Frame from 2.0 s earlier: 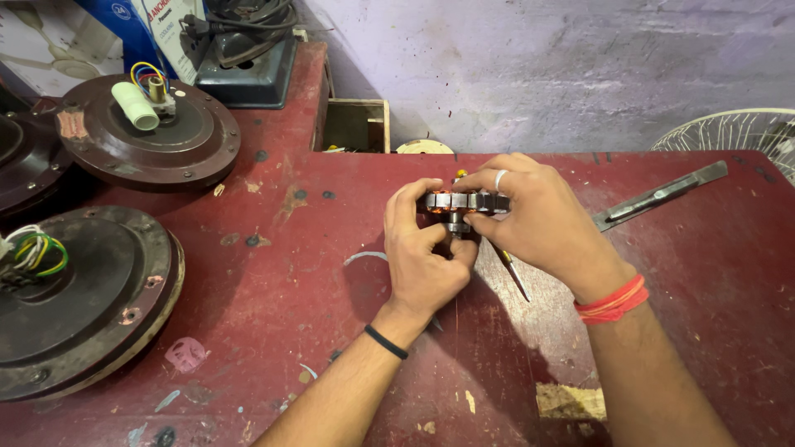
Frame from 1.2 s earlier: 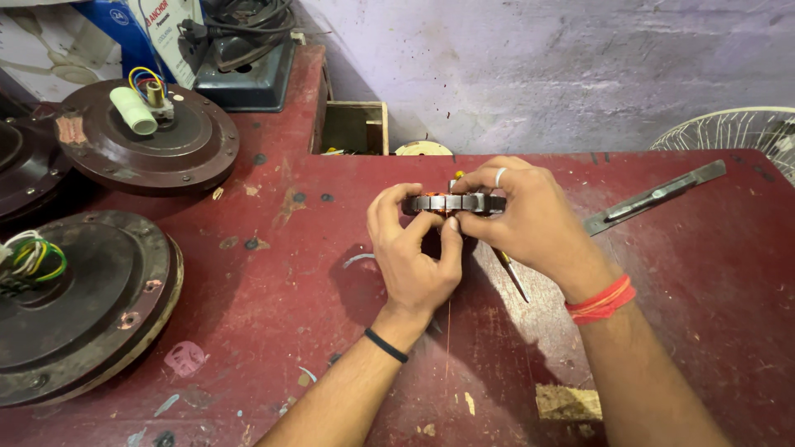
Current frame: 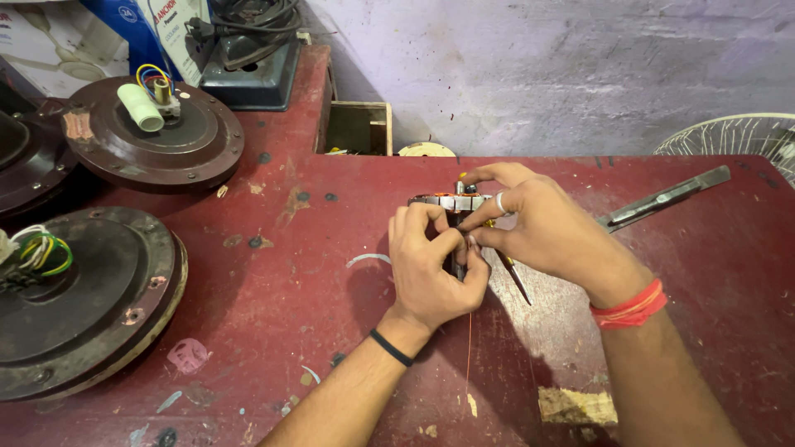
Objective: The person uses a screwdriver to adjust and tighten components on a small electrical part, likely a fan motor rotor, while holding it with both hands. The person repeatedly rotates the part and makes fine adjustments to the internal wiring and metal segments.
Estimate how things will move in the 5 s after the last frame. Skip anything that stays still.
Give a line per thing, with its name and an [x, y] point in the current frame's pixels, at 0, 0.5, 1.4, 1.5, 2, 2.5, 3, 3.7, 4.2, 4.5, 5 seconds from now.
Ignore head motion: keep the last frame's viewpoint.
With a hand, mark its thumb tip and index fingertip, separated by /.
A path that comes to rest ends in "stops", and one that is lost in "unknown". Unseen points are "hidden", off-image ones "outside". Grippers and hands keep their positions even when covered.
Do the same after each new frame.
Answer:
left hand: [472, 252]/[456, 258] [472, 232]/[468, 241] [481, 233]/[464, 254] [474, 228]/[468, 245] [461, 220]/[451, 246] [467, 231]/[456, 251] [474, 237]/[465, 255] [464, 227]/[452, 246] [478, 259]/[461, 271] [475, 261]/[467, 269] [476, 240]/[471, 252]
right hand: [476, 240]/[463, 225] [480, 231]/[471, 218] [489, 214]/[475, 182] [489, 213]/[475, 181] [479, 223]/[470, 181] [473, 223]/[465, 181] [477, 218]/[473, 190] [472, 217]/[473, 189] [474, 218]/[474, 187] [475, 231]/[459, 206] [476, 231]/[469, 216]

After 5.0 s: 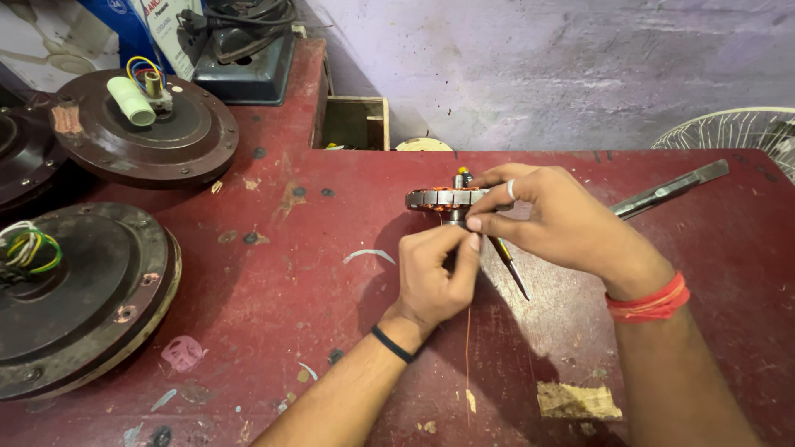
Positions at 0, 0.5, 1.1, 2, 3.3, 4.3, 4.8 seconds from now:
fan motor stator with copper windings and shaft: [457, 200] [457, 200] [457, 198] [460, 202] [461, 201] [471, 184] [472, 200]
left hand: [474, 237]/[469, 249] [474, 226]/[467, 238] [457, 211]/[454, 231] [445, 205]/[446, 221] [463, 223]/[453, 243] [421, 331]/[420, 326] [386, 371]/[385, 363]
right hand: [474, 227]/[467, 213] [488, 207]/[485, 202] [490, 196]/[490, 190] [488, 208]/[476, 184] [475, 212]/[477, 188] [490, 195]/[493, 167] [491, 208]/[491, 186]

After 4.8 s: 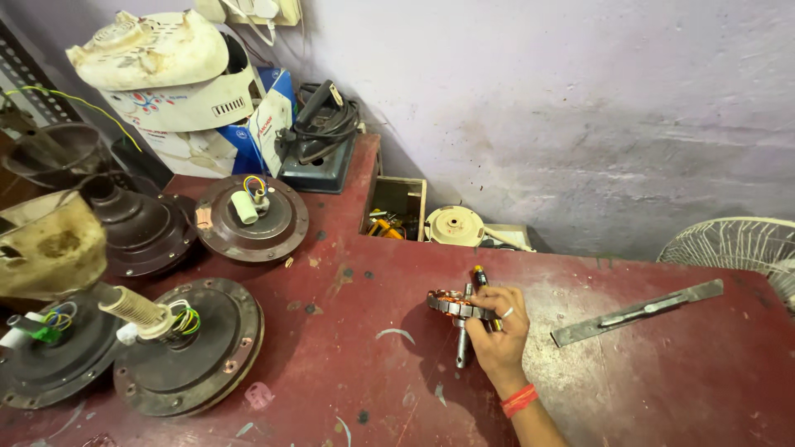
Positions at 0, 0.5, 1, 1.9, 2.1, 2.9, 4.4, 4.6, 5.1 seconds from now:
fan motor stator with copper windings and shaft: [462, 309] [458, 308] [462, 312] [464, 320] [463, 319] [443, 312] [450, 308] stops
yellow-handled screwdriver: [486, 294] [486, 294] [486, 294] [486, 294] [486, 294] [481, 317] [475, 221] [473, 223] [506, 236]
left hand: [399, 429]/[398, 422] [378, 443]/[376, 435] [459, 321]/[459, 291] [463, 328]/[461, 310] [461, 325]/[461, 307] [439, 323]/[422, 290] [450, 317]/[439, 292] [452, 317]/[439, 291] [454, 323]/[442, 292]
right hand: [476, 315]/[475, 302] [468, 317]/[469, 299] [468, 323]/[471, 297] [469, 326]/[473, 306] [470, 330]/[472, 306] [496, 354]/[499, 352] [456, 275]/[460, 266] [457, 274]/[460, 267] [471, 273]/[474, 271]

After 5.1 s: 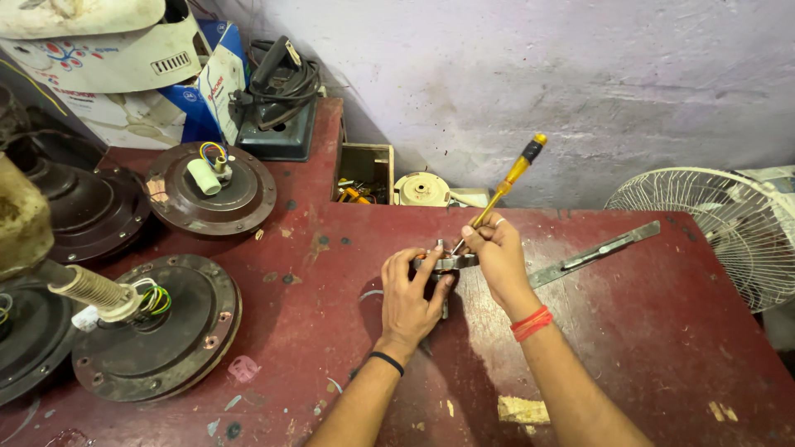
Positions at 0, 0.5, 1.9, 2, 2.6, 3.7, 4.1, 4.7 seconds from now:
fan motor stator with copper windings and shaft: [446, 263] [443, 265] [458, 261] [462, 261] [466, 261] [456, 264] [462, 270] [458, 262]
yellow-handled screwdriver: [503, 189] [512, 199] [538, 336] [538, 339] [548, 310] [535, 323] [525, 363] [525, 363]
left hand: [449, 279]/[437, 249] [446, 275]/[438, 252] [453, 273]/[451, 252] [457, 274]/[458, 251] [461, 271]/[462, 251] [442, 281]/[435, 254] [447, 284]/[440, 258] [437, 306]/[435, 295]
right hand: [465, 229]/[468, 227] [460, 234]/[469, 237] [469, 291]/[475, 286] [471, 286]/[476, 284] [478, 271]/[482, 277] [518, 328]/[526, 325] [478, 282]/[474, 252] [486, 283]/[480, 261]

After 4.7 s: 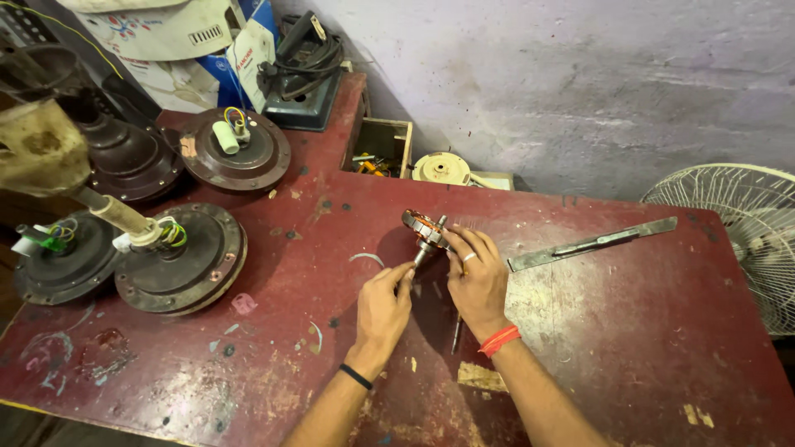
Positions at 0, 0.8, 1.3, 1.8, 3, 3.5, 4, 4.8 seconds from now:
left hand: [409, 273]/[410, 265] [397, 290]/[401, 286] [422, 238]/[426, 252] [419, 240]/[425, 249] [421, 242]/[428, 258] [417, 247]/[424, 264] [415, 256]/[420, 272] [421, 283]/[410, 269]
right hand: [454, 255]/[448, 234] [414, 259]/[414, 247] [432, 254]/[434, 232] [434, 251]/[437, 219] [438, 250]/[437, 224] stops

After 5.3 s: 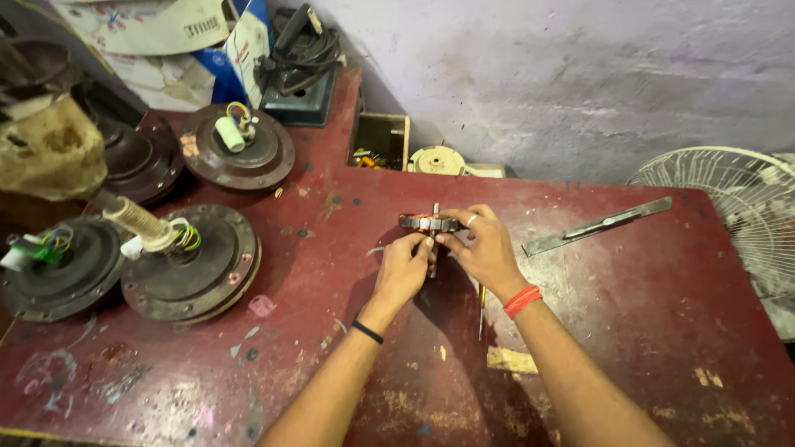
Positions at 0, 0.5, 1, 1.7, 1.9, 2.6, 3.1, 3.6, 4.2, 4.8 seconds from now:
left hand: [430, 239]/[432, 248] [427, 263]/[429, 269] [434, 287]/[436, 285] [431, 233]/[439, 254] [428, 225]/[439, 247] [430, 229]/[439, 253] [429, 234]/[438, 257] [428, 246]/[434, 269] [426, 280]/[417, 293] [433, 234]/[440, 216]
right hand: [439, 238]/[443, 211] [442, 258]/[427, 246] [440, 262]/[430, 245] [448, 241]/[452, 223] [450, 244]/[445, 217] [447, 239]/[442, 206] [443, 236]/[440, 213] [444, 237]/[441, 215] [450, 242]/[451, 212] [447, 236]/[450, 216]

